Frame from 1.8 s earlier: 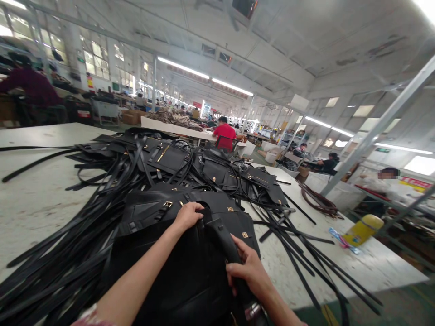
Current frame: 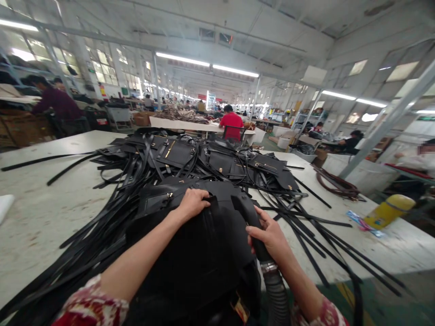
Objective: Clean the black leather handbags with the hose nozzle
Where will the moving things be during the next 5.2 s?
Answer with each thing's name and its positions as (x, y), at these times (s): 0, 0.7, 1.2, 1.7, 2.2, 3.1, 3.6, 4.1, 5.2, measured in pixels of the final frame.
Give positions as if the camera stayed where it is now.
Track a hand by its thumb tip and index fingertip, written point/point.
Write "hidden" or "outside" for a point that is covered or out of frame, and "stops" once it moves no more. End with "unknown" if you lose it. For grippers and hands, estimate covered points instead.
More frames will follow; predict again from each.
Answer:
black hose nozzle: (250, 219) (312, 257) (266, 286) (241, 223) (249, 201) (221, 244) (198, 279) (216, 221) (224, 216)
black leather handbag: (194, 254) (185, 220) (189, 220) (191, 223) (195, 233) hidden hidden hidden (193, 236)
left hand: (208, 203)/(209, 202) (230, 248)/(232, 251) (222, 251)/(223, 245) (220, 248)/(225, 251) (223, 267)/(233, 268) unknown
right hand: (248, 228)/(252, 206) (311, 269)/(313, 246) (273, 317)/(261, 266) (236, 230)/(236, 212) (247, 203)/(247, 199) unknown

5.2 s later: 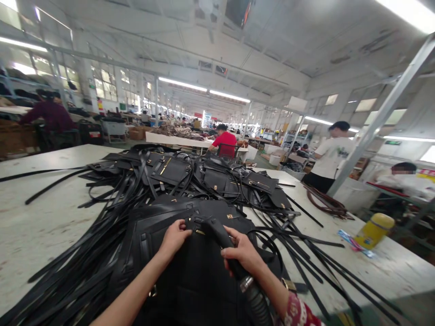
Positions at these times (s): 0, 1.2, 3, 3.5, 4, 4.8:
black hose nozzle: (223, 239) hidden (182, 244) (160, 258) (199, 228) (260, 285)
black leather handbag: (187, 263) (289, 271) (250, 184) stops
black leather handbag: hidden (191, 234) (163, 257) (168, 235) (165, 242) (172, 249)
left hand: (191, 230)/(190, 222) (263, 229)/(275, 228) (211, 264)/(212, 244) (211, 255)/(214, 246) (209, 251)/(213, 238) (198, 253)/(200, 234)

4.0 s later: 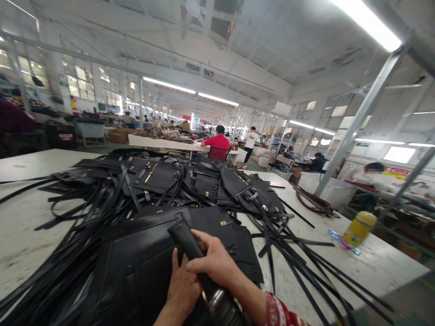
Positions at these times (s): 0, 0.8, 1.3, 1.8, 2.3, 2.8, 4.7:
black hose nozzle: (192, 249) (266, 312) (252, 322) (215, 271) (203, 274) outside hidden
black leather handbag: (150, 267) (159, 275) (158, 277) (157, 279) (161, 294) (170, 293) (146, 239)
left hand: (204, 272)/(207, 256) (190, 277)/(193, 253) unknown
right hand: (184, 274)/(186, 235) outside/(261, 291) outside/(245, 301) (219, 298)/(215, 261) (198, 298)/(207, 250) outside unknown

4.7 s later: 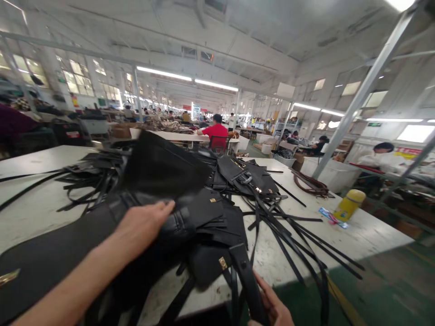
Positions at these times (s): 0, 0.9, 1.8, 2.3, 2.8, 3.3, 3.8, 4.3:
black hose nozzle: hidden (240, 248) (239, 232) (236, 222) (239, 225) (213, 201) (204, 187) (199, 191)
black leather handbag: (139, 213) (165, 234) (167, 230) (179, 215) (170, 224) (160, 233) (158, 237) (153, 242)
left hand: (156, 222)/(171, 213) (214, 235)/(218, 221) stops

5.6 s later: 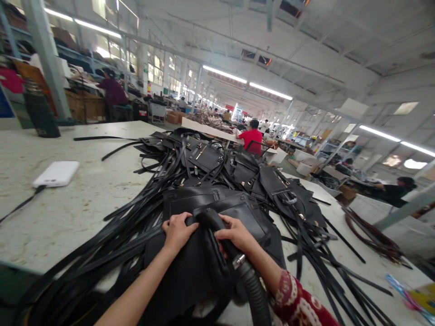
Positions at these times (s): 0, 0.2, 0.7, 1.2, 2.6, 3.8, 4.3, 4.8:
black hose nozzle: (215, 223) (218, 212) (211, 207) (267, 277) (245, 268) (248, 309) (259, 317) (255, 290)
black leather handbag: (204, 249) (203, 249) (203, 245) (212, 234) (208, 233) (215, 241) (215, 242) (212, 237)
left hand: (195, 223)/(191, 217) (196, 224)/(191, 218) (198, 226)/(191, 221) (197, 209)/(192, 210) (197, 212)/(191, 203) (213, 279)/(220, 302) (222, 283)/(214, 301) (225, 281)/(224, 277)
right hand: (215, 235)/(211, 216) (214, 221)/(214, 202) (207, 216)/(210, 198) (273, 309)/(263, 262) (247, 300)/(245, 254) outside/(248, 292) outside/(256, 302) outside/(255, 279)

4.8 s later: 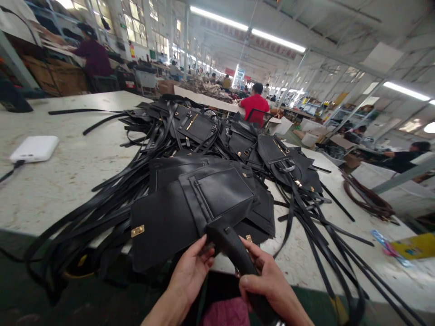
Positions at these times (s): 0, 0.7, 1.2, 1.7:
black hose nozzle: (232, 247) (218, 239) (227, 218) (291, 238)
left hand: (208, 240)/(208, 237) (205, 236)/(206, 234) (203, 237)/(201, 232) (204, 232)/(197, 222)
right hand: (241, 284)/(234, 239) (225, 275)/(221, 231) (226, 238)/(232, 209) (289, 246)/(290, 228)

